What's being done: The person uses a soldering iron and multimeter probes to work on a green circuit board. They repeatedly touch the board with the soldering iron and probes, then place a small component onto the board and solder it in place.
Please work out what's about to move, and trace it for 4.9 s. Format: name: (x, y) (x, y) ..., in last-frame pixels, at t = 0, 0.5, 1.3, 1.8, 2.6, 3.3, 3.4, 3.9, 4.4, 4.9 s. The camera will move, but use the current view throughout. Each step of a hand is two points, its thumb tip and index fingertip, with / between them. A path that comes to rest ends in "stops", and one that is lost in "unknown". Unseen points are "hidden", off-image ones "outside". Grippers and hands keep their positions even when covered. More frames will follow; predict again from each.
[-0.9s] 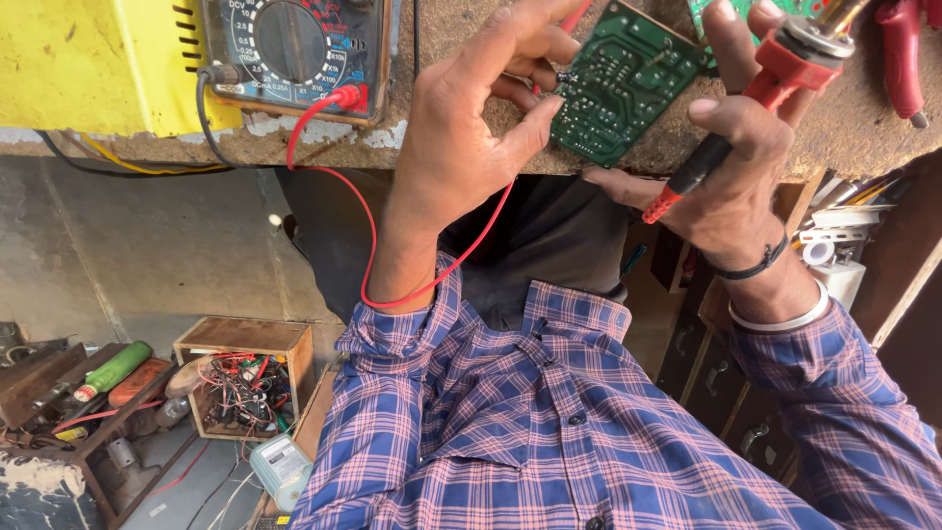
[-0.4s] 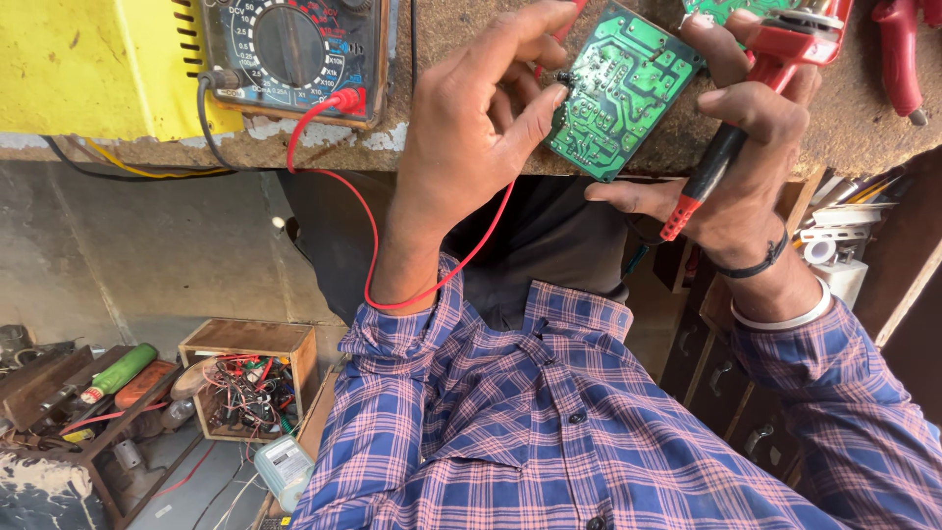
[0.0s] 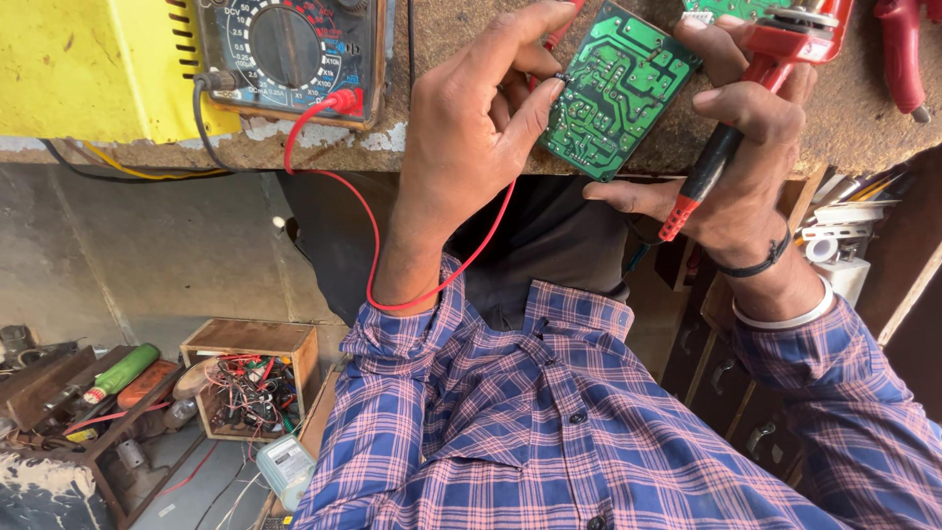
left hand: (561, 87)/(560, 12) (564, 82)/(554, 42) (566, 85)/(554, 70) (564, 85)/(556, 71) (567, 83)/(543, 80) (566, 79)/(539, 80) (566, 79)/(538, 80) (567, 80)/(552, 68) (571, 87)/(543, 85) (574, 83)/(553, 81)
right hand: (599, 194)/(712, 102) (598, 193)/(719, 100) (595, 196)/(715, 95) (594, 187)/(710, 93) (598, 184)/(701, 97) (596, 183)/(698, 97) (598, 184)/(698, 96) (601, 181)/(705, 96) (602, 183)/(707, 99) (609, 179)/(706, 118)

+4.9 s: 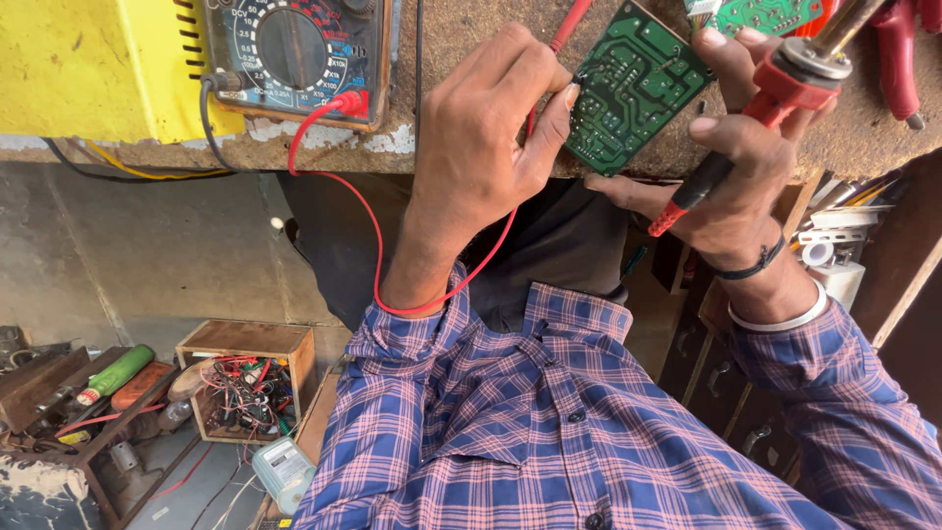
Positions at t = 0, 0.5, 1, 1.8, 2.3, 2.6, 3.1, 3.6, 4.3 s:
left hand: (577, 90)/(557, 88) (582, 86)/(579, 64) (584, 86)/(578, 65) (588, 89)/(569, 73) (587, 95)/(566, 80) (584, 92)/(564, 80) (582, 94)/(562, 77) (581, 97)/(562, 83) (596, 110)/(571, 64)

